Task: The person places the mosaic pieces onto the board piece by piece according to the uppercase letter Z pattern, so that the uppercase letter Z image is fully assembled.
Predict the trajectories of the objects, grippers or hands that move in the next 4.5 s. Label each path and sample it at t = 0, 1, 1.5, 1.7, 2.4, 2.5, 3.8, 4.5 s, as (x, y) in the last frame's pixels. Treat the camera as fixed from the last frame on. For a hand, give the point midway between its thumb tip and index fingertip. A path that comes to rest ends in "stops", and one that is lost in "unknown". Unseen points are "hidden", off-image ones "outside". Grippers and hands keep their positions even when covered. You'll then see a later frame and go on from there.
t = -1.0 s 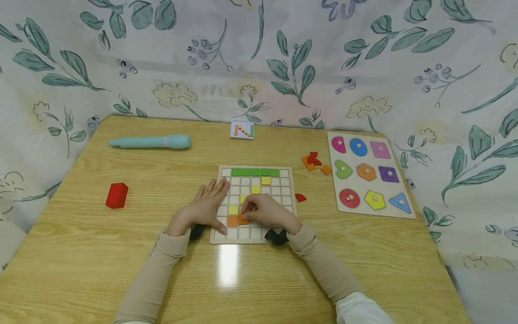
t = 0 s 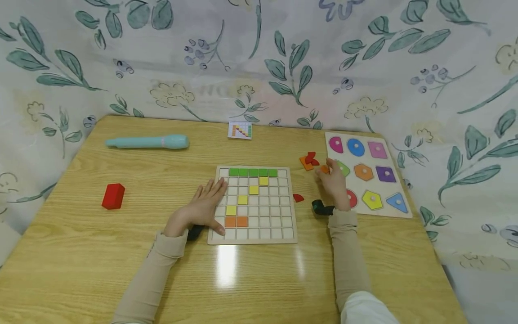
orange square tile: (324, 168) (317, 173) (315, 178) (316, 178) (261, 204) (254, 209) (253, 215) (253, 215)
orange square tile: (308, 167) (308, 167) (308, 167) (308, 167) (308, 167) (308, 167) hidden (304, 177)
orange square tile: (303, 160) (303, 160) (303, 160) (303, 160) (303, 160) (303, 160) (303, 160) (296, 176)
right hand: (316, 164) (307, 173) (308, 176) (307, 177) (254, 201) (249, 207) (293, 168) (297, 177)

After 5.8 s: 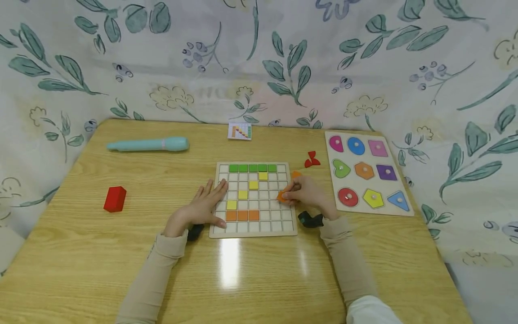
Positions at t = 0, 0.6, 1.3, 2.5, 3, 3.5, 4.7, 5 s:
orange square tile: (282, 196) (265, 215) stops
orange square tile: (296, 175) (296, 175) (296, 176) (294, 184) (281, 204) (275, 214) stops
red quarter-circle tile: (299, 197) (299, 197) (299, 197) (299, 197) hidden hidden (309, 189) (301, 174)
right hand: (279, 195) (259, 211) (291, 174) (290, 177) (277, 200) (271, 212) (301, 191) (290, 177)

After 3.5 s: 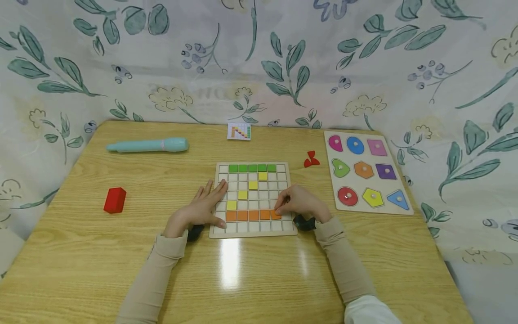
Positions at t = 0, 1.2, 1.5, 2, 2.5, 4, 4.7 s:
red quarter-circle tile: hidden (309, 189) (300, 174) (287, 171) (273, 177) stops
red quarter-circle tile: (308, 163) (308, 163) (308, 163) (308, 163) (308, 163) (301, 164) (294, 166)
right hand: (271, 212) (301, 191) (290, 176) (279, 167) (268, 173) (304, 159) (297, 166)

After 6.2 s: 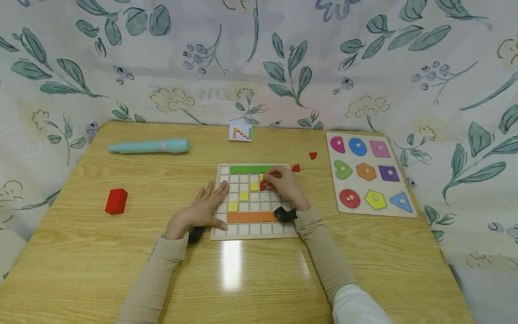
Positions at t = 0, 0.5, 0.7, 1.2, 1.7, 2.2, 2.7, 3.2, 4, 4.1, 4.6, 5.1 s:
red quarter-circle tile: (296, 167) (296, 168) (296, 168) (299, 170) (288, 171) (262, 185) (254, 195) stops
red quarter-circle tile: (313, 155) (313, 155) (313, 155) (313, 155) (313, 155) (313, 155) (313, 155) (313, 155) (305, 160) (305, 160) (304, 168) (300, 171)
right hand: (259, 176) (289, 167) (294, 167) (290, 172) (281, 167) (255, 183) (249, 194) (258, 181) (301, 164) (300, 163) (297, 166) (293, 169)

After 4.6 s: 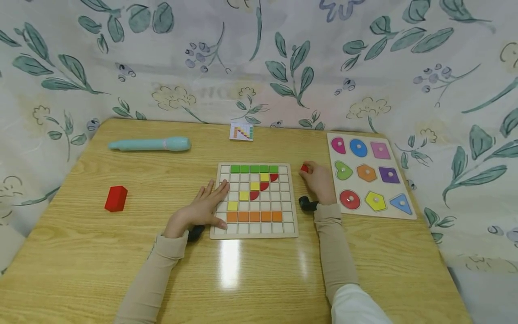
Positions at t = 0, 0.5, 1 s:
red quarter-circle tile: (305, 168) (301, 171) (249, 202)
right hand: (297, 166) (294, 169) (248, 195)

